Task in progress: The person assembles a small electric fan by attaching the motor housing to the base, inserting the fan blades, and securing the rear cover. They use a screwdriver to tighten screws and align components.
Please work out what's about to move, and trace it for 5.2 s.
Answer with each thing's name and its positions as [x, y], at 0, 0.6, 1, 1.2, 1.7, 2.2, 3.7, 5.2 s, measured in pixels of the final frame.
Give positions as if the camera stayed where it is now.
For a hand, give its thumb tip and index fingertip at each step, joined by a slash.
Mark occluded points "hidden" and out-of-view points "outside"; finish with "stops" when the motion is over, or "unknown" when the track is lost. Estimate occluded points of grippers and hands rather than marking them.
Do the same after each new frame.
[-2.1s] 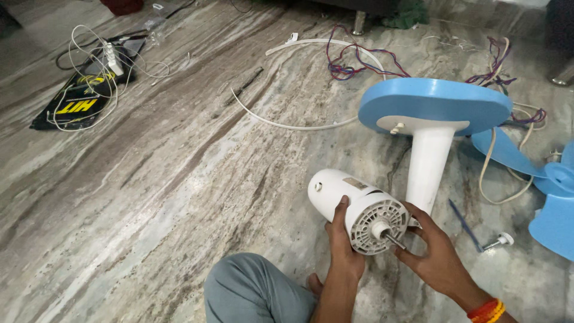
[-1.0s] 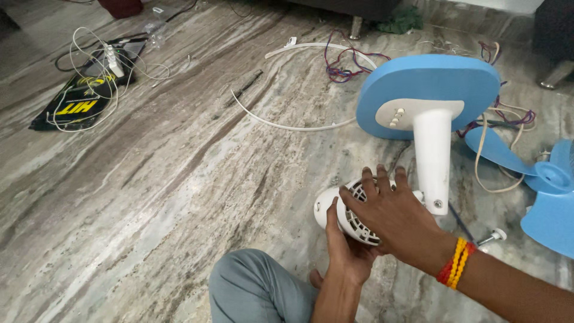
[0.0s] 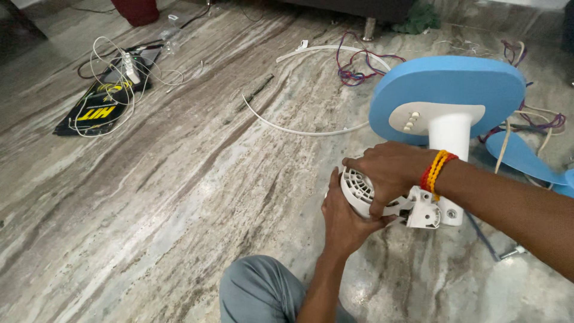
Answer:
white fan motor housing: [359, 203] [362, 205] [368, 213] [372, 216] [363, 219] [367, 222] [366, 212] [363, 220]
round white vented motor cover: [366, 186] [366, 185] [375, 181] [383, 184] [374, 183] stops
blue fan base with white stand: [448, 117] [446, 115] [446, 118] [451, 122] [450, 129] [450, 135] [452, 132] [446, 132]
left hand: [397, 220]/[336, 168] [389, 217]/[355, 177] [390, 225]/[367, 182] [390, 225]/[358, 177] [379, 210]/[350, 187] [387, 218]/[343, 194] [369, 243]/[347, 180] [383, 222]/[338, 195]
right hand: [383, 214]/[350, 165] [383, 212]/[348, 167] [383, 205]/[352, 163] [381, 199]/[367, 165] [416, 212]/[416, 171] [392, 240]/[404, 207] [393, 238]/[406, 210] [379, 188]/[381, 183]

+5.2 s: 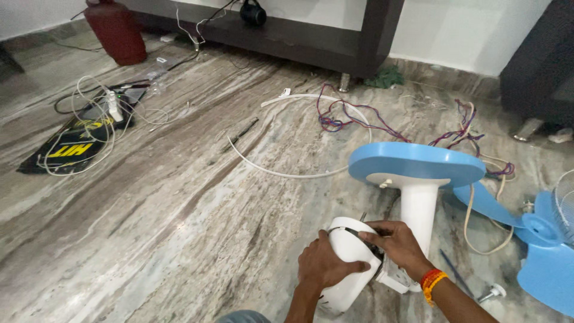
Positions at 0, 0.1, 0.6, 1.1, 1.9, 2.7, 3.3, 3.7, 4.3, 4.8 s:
white fan motor housing: [348, 267] [348, 269] [351, 269] [352, 268] [360, 267] [356, 271] [368, 286] [374, 279] [376, 275] [366, 279]
round white vented motor cover: [359, 231] [358, 232] [361, 234] [358, 233] [380, 247] [385, 264] [409, 286] [421, 278] [424, 275] [412, 282]
blue fan base with white stand: [418, 181] [418, 181] [416, 182] [412, 180] [414, 190] [413, 190] [418, 198] stops
left hand: [368, 270]/[323, 242] [368, 270]/[326, 243] [372, 278]/[331, 238] [370, 277]/[331, 238] [375, 293]/[352, 236] [354, 245]/[320, 225] [358, 254]/[329, 260] [364, 257]/[344, 247] [361, 248]/[343, 251] outside/[388, 243]
right hand: [362, 234]/[363, 228] [362, 236]/[364, 228] [361, 240]/[378, 242] [346, 228]/[344, 222] [385, 272]/[371, 222] [386, 293]/[370, 229] outside/[389, 249] [419, 321]/[399, 246] [418, 314]/[399, 241] [409, 316]/[396, 245]

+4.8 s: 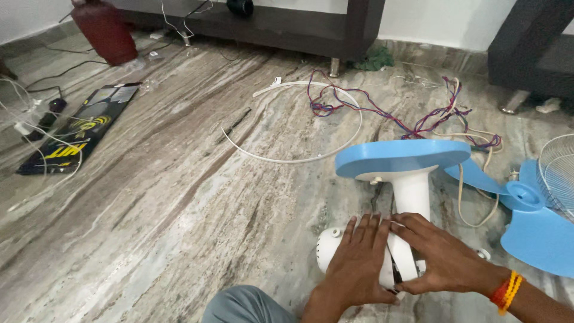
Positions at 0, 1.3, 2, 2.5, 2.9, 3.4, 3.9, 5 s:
white fan motor housing: [361, 255] [374, 265] [374, 267] [378, 268] [379, 267] [380, 269] [384, 265] [385, 271]
blue fan base with white stand: [406, 173] [412, 184] [413, 187] [417, 188] [411, 188] [414, 188] [413, 193] [420, 193]
left hand: [397, 299]/[379, 220] [400, 297]/[371, 243] [402, 293]/[370, 242] [404, 296]/[369, 236] [403, 302]/[380, 231] [403, 302]/[380, 235] [407, 295]/[383, 239] [409, 296]/[382, 254]
right hand: [401, 286]/[387, 221] [410, 284]/[386, 230] [409, 274]/[383, 228] [433, 281]/[413, 234] [423, 295]/[408, 244] [413, 298]/[384, 229] [412, 285]/[383, 237] [401, 266]/[392, 239]

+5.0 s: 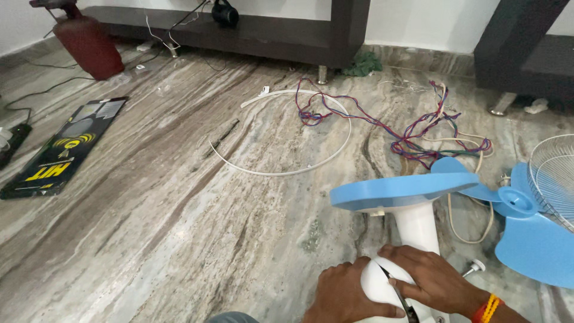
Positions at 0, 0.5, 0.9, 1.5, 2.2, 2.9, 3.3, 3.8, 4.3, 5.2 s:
white fan motor housing: [375, 289] [374, 289] [373, 287] [380, 292] [369, 300] [354, 268] [343, 271] [341, 276] [340, 277] [345, 281]
round white vented motor cover: [400, 278] [398, 278] [399, 280] [402, 283] [399, 284] [388, 254] [362, 246] [352, 251] [344, 255] [347, 263]
blue fan base with white stand: [408, 205] [410, 204] [411, 204] [411, 204] [410, 204] [399, 167] [383, 166] [389, 165] stops
left hand: [399, 318]/[371, 270] [396, 315]/[368, 262] [394, 312]/[371, 268] [396, 315]/[371, 264] [353, 281]/[326, 292] [314, 240]/[328, 245] [311, 244]/[324, 248] [310, 251]/[318, 252] [309, 239]/[323, 231] [317, 237]/[324, 235]
right hand: [391, 283]/[381, 254] [371, 268]/[365, 254] [373, 264]/[371, 255] [432, 259]/[426, 253] [408, 264]/[402, 270] [392, 270]/[395, 235] [368, 248]/[364, 228] [354, 252]/[353, 229] [334, 280]/[343, 234] [373, 253]/[369, 228]

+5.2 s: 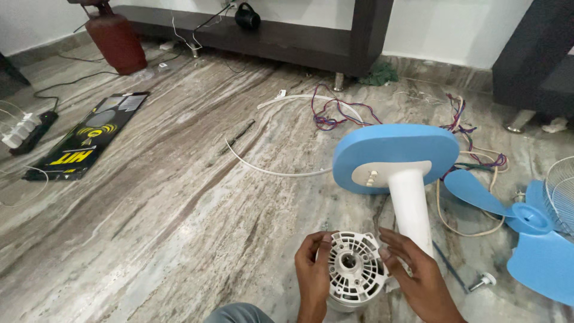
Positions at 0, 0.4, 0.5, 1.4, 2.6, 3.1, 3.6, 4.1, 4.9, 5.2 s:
white fan motor housing: [352, 283] [350, 282] [350, 282] [342, 276] [340, 264] [343, 265] [342, 261] [340, 263] [344, 256] [342, 256]
round white vented motor cover: [354, 266] [353, 266] [353, 266] [342, 253] [341, 249] [345, 254] [344, 248] [341, 246] [345, 241] [343, 241]
left hand: [326, 238]/[333, 237] [317, 235]/[334, 237] [315, 236]/[333, 237] [312, 238]/[318, 234] [308, 232]/[321, 228] [308, 229]/[325, 224] [312, 227]/[322, 223] [313, 228]/[319, 223] [356, 284]/[314, 216] [355, 283]/[311, 220]
right hand: [381, 257]/[378, 233] [375, 253]/[375, 236] [363, 264]/[374, 233] [342, 292]/[363, 223] [351, 290]/[352, 218] [351, 294]/[364, 223] [352, 285]/[355, 224] [358, 281]/[352, 224] [363, 272]/[357, 210] [358, 276]/[355, 214]

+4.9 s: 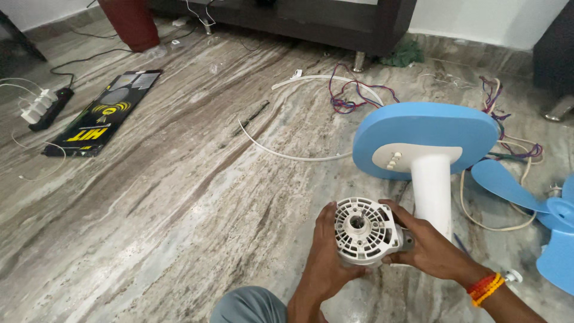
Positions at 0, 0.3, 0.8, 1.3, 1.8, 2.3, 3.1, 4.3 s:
white fan motor housing: [361, 245] [359, 245] [351, 241] [349, 241] [350, 240] [351, 239] [354, 240] [361, 251]
round white vented motor cover: [363, 230] [361, 230] [356, 225] [355, 224] [358, 221] [359, 220] [362, 223] [371, 240]
left hand: [373, 275]/[331, 203] [372, 274]/[326, 206] [374, 270]/[325, 206] [374, 263]/[334, 207] [377, 264]/[339, 207] [380, 256]/[348, 211] [382, 258]/[340, 209] [388, 285]/[341, 211]
right hand: [381, 263]/[377, 198] [376, 267]/[374, 201] [355, 264]/[353, 189] [350, 258]/[358, 191] [350, 250]/[363, 194] [347, 245]/[369, 195] [351, 255]/[370, 197] [364, 269]/[367, 200]

